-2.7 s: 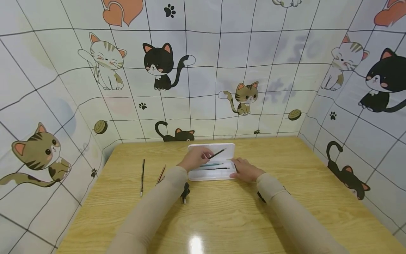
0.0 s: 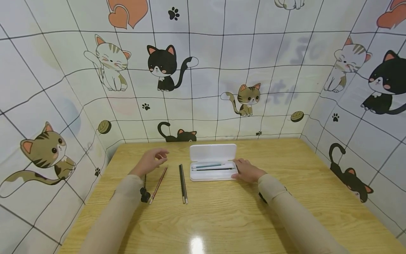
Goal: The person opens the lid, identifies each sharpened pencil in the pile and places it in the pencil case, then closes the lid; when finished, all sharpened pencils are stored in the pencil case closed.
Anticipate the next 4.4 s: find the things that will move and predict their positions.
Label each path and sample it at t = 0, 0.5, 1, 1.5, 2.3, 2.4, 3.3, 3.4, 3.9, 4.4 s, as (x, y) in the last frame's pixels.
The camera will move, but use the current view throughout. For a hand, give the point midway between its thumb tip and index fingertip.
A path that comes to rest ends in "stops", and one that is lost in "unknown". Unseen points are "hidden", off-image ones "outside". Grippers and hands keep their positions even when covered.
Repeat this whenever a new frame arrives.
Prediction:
left hand: (170, 156) (165, 159) (164, 164) (164, 170) (167, 175) stops

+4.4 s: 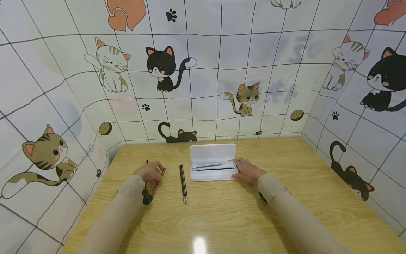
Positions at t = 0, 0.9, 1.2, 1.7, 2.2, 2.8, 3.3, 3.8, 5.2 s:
red pencil: (158, 183) (159, 177) (159, 176) (160, 173) (162, 169) (164, 162) (167, 157) (168, 155) (182, 150)
left hand: (165, 176) (166, 168) (167, 165) (168, 161) (169, 157) (169, 152) (170, 148) (172, 146) (185, 142)

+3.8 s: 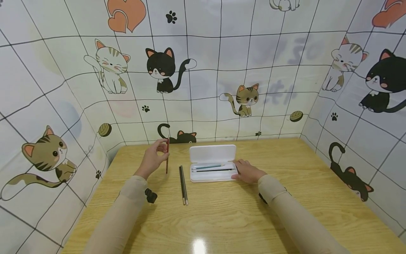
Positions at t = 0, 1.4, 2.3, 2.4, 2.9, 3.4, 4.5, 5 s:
red pencil: (167, 156) (182, 151) (192, 151) (192, 152) (195, 154) (202, 156) (213, 168) (213, 168)
left hand: (171, 147) (185, 143) (195, 145) (195, 145) (199, 147) (207, 153) (212, 159) (205, 153)

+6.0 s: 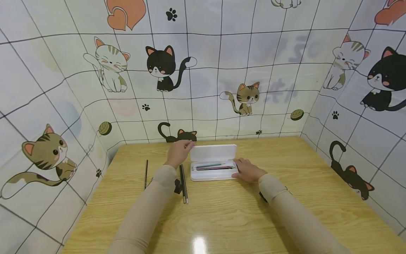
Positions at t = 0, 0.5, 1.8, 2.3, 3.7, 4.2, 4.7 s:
white pencil case with hinged lid: (214, 152) (214, 155) (215, 158) (214, 160) (215, 166) stops
left hand: (197, 145) (197, 149) (196, 158) (197, 159) (199, 165) stops
right hand: (235, 167) (235, 167) (240, 153) (236, 158) (235, 166) stops

